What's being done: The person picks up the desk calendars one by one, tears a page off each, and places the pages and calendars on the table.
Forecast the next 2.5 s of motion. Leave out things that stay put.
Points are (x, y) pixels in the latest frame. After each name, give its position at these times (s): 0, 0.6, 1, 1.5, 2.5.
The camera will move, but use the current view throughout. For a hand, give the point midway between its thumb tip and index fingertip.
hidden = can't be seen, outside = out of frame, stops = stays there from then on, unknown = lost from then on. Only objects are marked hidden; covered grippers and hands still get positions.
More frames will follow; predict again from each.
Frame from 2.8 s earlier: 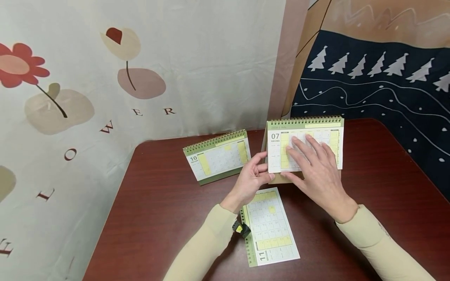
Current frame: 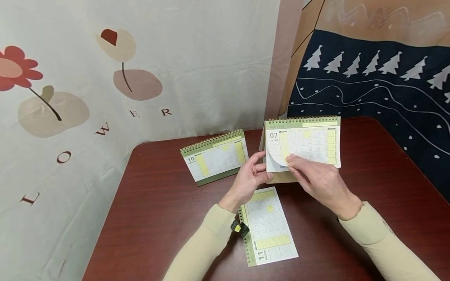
desk calendar with tan cardboard base: (302, 149) (303, 149) (302, 149) (302, 150) (304, 159)
calendar page marked 07/08: (303, 144) (306, 144) (304, 141) (305, 139) (320, 114)
right hand: (283, 169) (284, 170) (294, 158) (308, 144) (324, 86)

